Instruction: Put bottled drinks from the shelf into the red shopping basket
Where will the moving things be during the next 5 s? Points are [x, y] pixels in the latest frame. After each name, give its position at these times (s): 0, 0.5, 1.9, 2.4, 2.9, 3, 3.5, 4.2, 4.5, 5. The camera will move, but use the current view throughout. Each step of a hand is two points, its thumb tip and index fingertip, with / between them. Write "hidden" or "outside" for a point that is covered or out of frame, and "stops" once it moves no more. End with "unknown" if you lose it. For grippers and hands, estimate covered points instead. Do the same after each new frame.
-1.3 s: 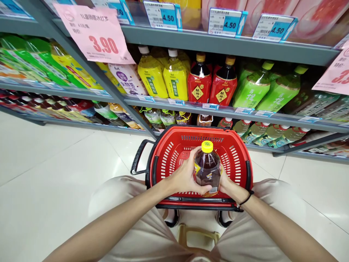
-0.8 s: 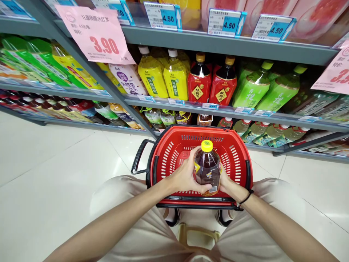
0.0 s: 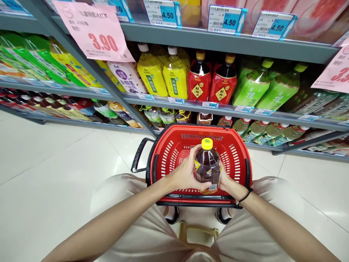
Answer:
left hand: [208, 185]/[203, 146] [208, 187]/[204, 146] [206, 197]/[208, 151] [205, 196]/[207, 151] [206, 190]/[206, 147] [206, 191]/[206, 146] [206, 189]/[205, 147] stops

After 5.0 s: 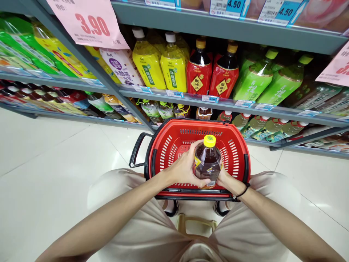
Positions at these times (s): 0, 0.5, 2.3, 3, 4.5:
iced tea bottle with yellow cap: [208, 162] [207, 162] [208, 158] [208, 149] [200, 146]
left hand: [206, 181]/[204, 141] [206, 181]/[204, 142] [210, 173]/[201, 136] [187, 137]/[191, 132] [198, 142]/[193, 125]

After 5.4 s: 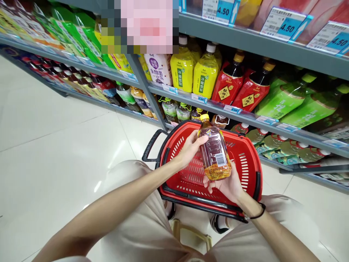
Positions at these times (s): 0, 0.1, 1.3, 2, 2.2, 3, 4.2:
iced tea bottle with yellow cap: [214, 150] [215, 149] [214, 150] [210, 153] [210, 152] [196, 154] hidden
left hand: [208, 136]/[208, 134] [210, 136]/[208, 134] [207, 133]/[210, 131] [205, 130]/[212, 129] [203, 128]/[212, 128] [199, 145]/[193, 146] unknown
right hand: [228, 157]/[205, 171] [229, 157]/[206, 171] [228, 157]/[211, 163] [223, 162]/[227, 157] [221, 162]/[226, 158] [233, 173]/[234, 172] [235, 161]/[232, 160]

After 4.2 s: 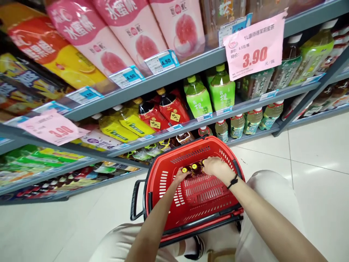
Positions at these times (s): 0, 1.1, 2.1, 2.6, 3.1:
orange juice bottle with white cap: [52, 47] [52, 47] [32, 45] outside [179, 172]
right hand: [205, 166]/[206, 166] [204, 180]/[207, 177] [205, 182]/[208, 179] [202, 179]/[205, 178] [189, 165]/[178, 176]

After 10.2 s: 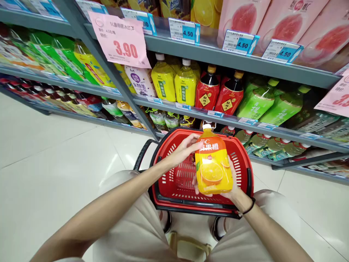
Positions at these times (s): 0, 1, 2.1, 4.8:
orange juice bottle with white cap: [213, 162] [201, 149] [202, 154] hidden
left hand: [203, 144]/[202, 143] [188, 125]/[196, 129] [185, 129]/[197, 129] unknown
right hand: [224, 155]/[198, 162] [208, 170]/[216, 144] [226, 153]/[201, 165] [227, 158]/[230, 160]

